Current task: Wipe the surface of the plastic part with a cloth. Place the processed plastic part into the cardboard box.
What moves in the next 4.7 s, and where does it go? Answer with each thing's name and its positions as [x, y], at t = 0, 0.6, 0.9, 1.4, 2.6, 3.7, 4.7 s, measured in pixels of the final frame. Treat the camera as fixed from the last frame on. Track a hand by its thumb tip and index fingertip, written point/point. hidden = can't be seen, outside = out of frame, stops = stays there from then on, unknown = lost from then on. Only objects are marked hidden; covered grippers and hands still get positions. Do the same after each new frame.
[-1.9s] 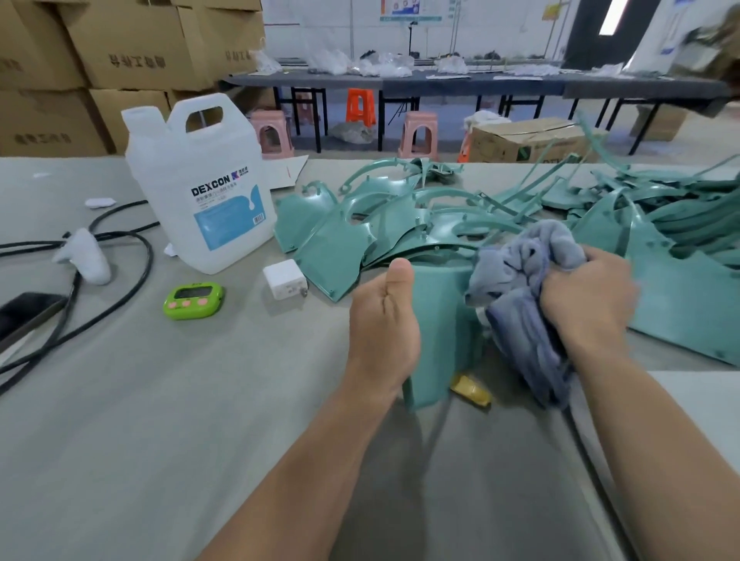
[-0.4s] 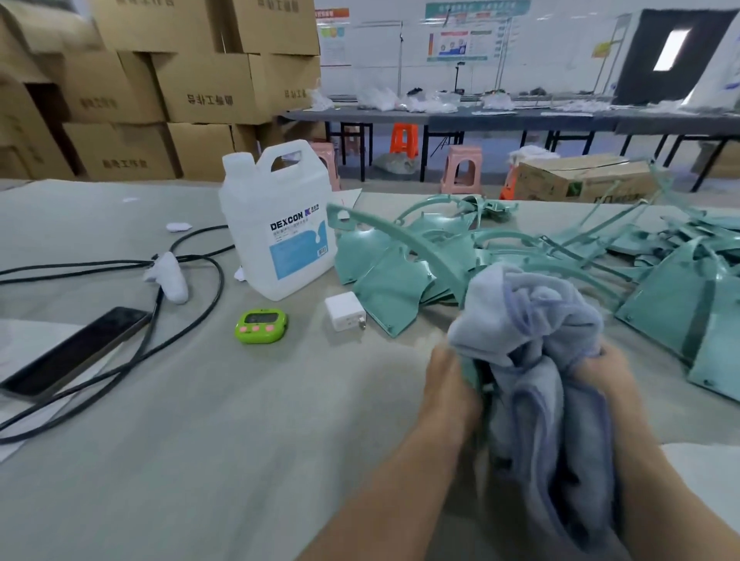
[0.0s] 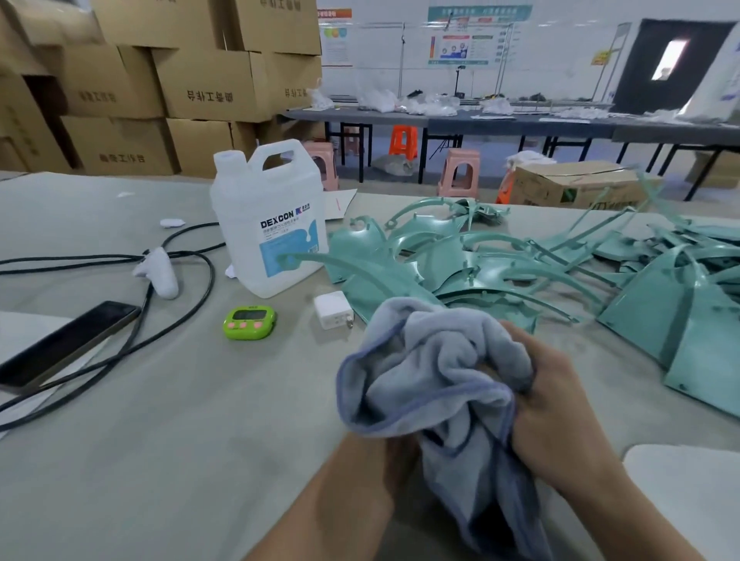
blue-grey cloth: hidden [610, 312] [545, 357] [587, 350] stops
green plastic part with curved arm: hidden [509, 359] [516, 384] [525, 372] hidden hidden hidden
green plastic part with curved arm: [368, 296] [368, 296] [368, 296] [368, 296] hidden hidden [386, 282]

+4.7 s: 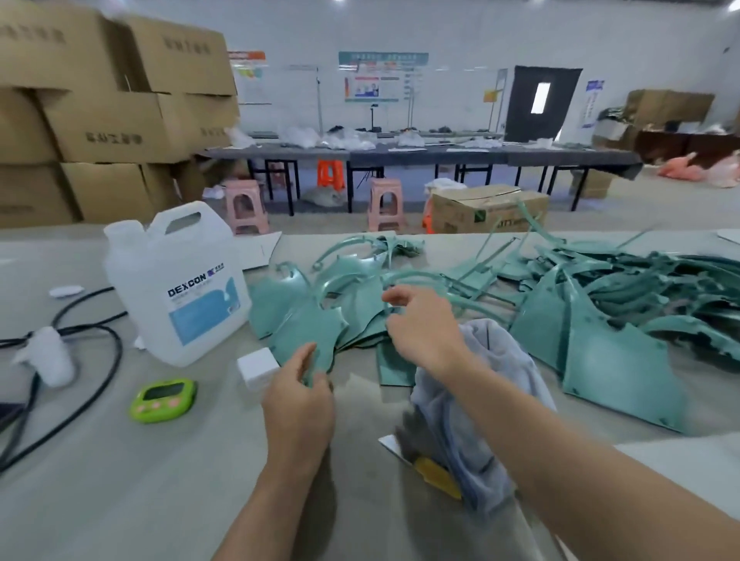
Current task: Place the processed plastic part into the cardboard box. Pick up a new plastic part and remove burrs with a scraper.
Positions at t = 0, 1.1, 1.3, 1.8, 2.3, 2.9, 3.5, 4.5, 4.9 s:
green plastic part with curved arm: [308, 333] [300, 345] [314, 347] [340, 344] [380, 380] [389, 380] [321, 403] [321, 379] [362, 406]
yellow-handled scraper blade: [423, 467] [423, 467] [420, 467] [468, 361] [409, 396] [476, 365] [501, 360] [453, 367] [464, 367]
left hand: [317, 371]/[313, 344] [284, 349]/[286, 331] [301, 354]/[307, 341] [327, 357]/[339, 356] [376, 390]/[384, 386] [374, 395]/[385, 379] [300, 401]/[312, 381] [297, 363]/[309, 351] [343, 391]/[367, 404]
right hand: [397, 319]/[378, 299] [402, 402]/[419, 432] [413, 448]/[440, 460] [464, 385]/[463, 395] [411, 412]/[422, 437] [482, 376]/[473, 392] [507, 372]/[506, 387] [451, 388]/[447, 416] [467, 380]/[456, 386]

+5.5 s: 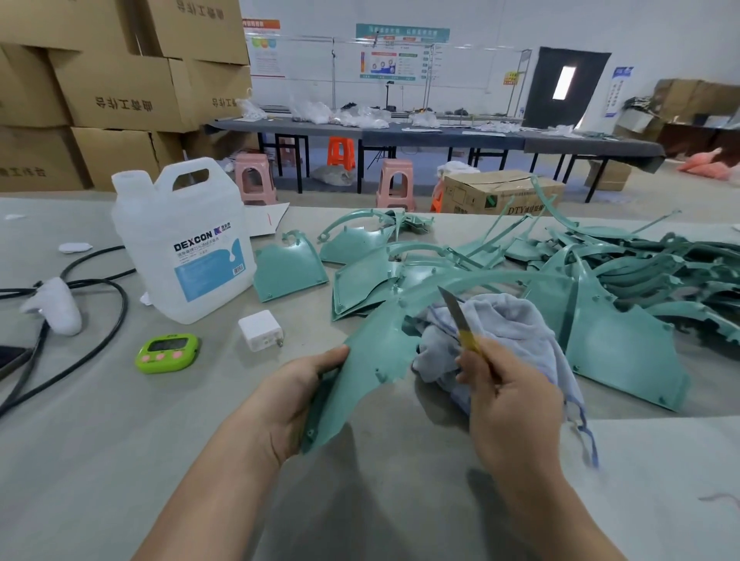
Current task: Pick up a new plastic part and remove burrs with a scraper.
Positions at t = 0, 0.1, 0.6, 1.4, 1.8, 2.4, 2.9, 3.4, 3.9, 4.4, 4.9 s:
green plastic part with curved arm: [368, 359] [377, 364] [373, 371] [366, 367] [376, 376] [371, 371] [357, 353] [378, 352] [380, 357] [378, 353] [383, 339]
yellow-handled scraper blade: [465, 334] [445, 340] [477, 340] [547, 317] [426, 355] [423, 367] [433, 372] [446, 368] [430, 362] [435, 364] [464, 351]
left hand: [352, 350]/[368, 373] [361, 355]/[378, 380] [365, 383]/[387, 395] [351, 370]/[365, 389] [362, 353]/[375, 384] [359, 356]/[368, 383] [320, 315]/[335, 308] [347, 340]/[335, 303] [352, 373]/[371, 362] [339, 375]/[362, 361] [352, 352]/[364, 338]
right hand: [470, 350]/[456, 356] [448, 361]/[435, 349] [488, 347]/[472, 332] [542, 338]/[523, 322] [427, 376]/[411, 371] [419, 384]/[404, 393] [435, 397]/[413, 397] [448, 369]/[438, 393] [437, 385]/[448, 402] [443, 381]/[453, 405] [465, 356]/[459, 375]

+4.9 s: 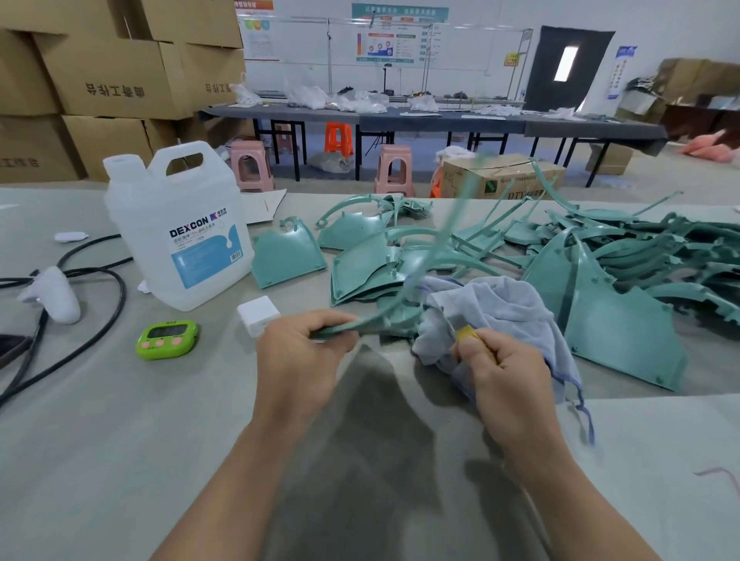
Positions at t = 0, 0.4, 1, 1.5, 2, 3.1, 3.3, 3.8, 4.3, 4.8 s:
green plastic part with curved arm: [382, 322] [369, 329] [370, 331] [369, 324] [369, 362] [359, 329] [369, 334] [350, 329] [358, 308] [373, 307]
yellow-handled scraper blade: [462, 332] [446, 327] [450, 343] [450, 333] [437, 332] [427, 340] [448, 329] [427, 358] [440, 345] [446, 337]
left hand: [351, 335]/[363, 321] [349, 347]/[359, 325] [346, 360]/[357, 339] [340, 336]/[350, 313] [347, 323]/[361, 339] [315, 319]/[330, 320] [327, 319]/[343, 317] [308, 320]/[319, 315] [329, 338]/[332, 310] [353, 347]/[359, 309]
right hand: [464, 337]/[457, 356] [449, 337]/[437, 361] [449, 359]/[454, 379] [454, 348]/[449, 369] [437, 341]/[422, 349] [427, 353]/[415, 366] [446, 340]/[429, 349] [428, 366]/[415, 353] [440, 358]/[428, 359] [446, 348]/[437, 357]

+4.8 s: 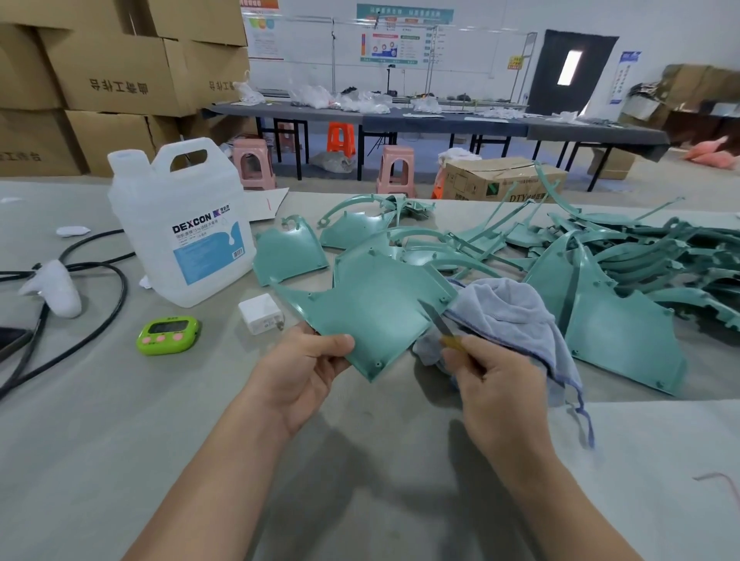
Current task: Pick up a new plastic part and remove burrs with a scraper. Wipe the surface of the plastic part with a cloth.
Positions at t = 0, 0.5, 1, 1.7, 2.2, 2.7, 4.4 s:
blue-grey cloth: [503, 322] [503, 322] [503, 322] [503, 322] [503, 322] [488, 331] hidden
green plastic part with curved arm: [376, 307] [377, 297] [376, 307] [367, 326] [392, 326] [350, 298] [327, 297]
yellow-handled scraper blade: [449, 338] [405, 369] [457, 333] [413, 416] stops
left hand: [355, 346]/[361, 308] [354, 338]/[352, 302] [354, 341]/[353, 305] [331, 307]/[338, 291] [402, 360]/[411, 324] [362, 342]/[370, 310] [298, 287]/[331, 296]
right hand: [448, 348]/[439, 358] [402, 379]/[392, 380] [456, 346]/[451, 363] [451, 326]/[431, 359] [431, 336]/[426, 362] [513, 319]/[512, 300] unknown

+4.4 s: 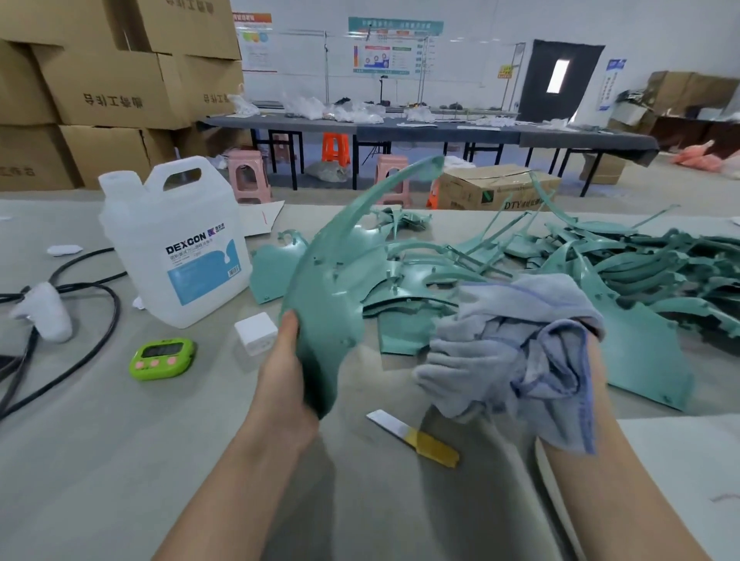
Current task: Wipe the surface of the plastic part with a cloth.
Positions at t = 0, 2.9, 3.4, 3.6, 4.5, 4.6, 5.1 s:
blue-grey cloth: hidden hidden hidden hidden [504, 370] [521, 377] [571, 399]
green plastic part with curved arm: [326, 318] [358, 372] [366, 377] [355, 374] [353, 353] [363, 357] [424, 409]
left hand: [296, 309]/[331, 316] [314, 357]/[331, 362] [353, 375]/[362, 381] [341, 382]/[349, 384] [290, 325]/[302, 320] [322, 327]/[328, 321] [407, 373]/[413, 377]

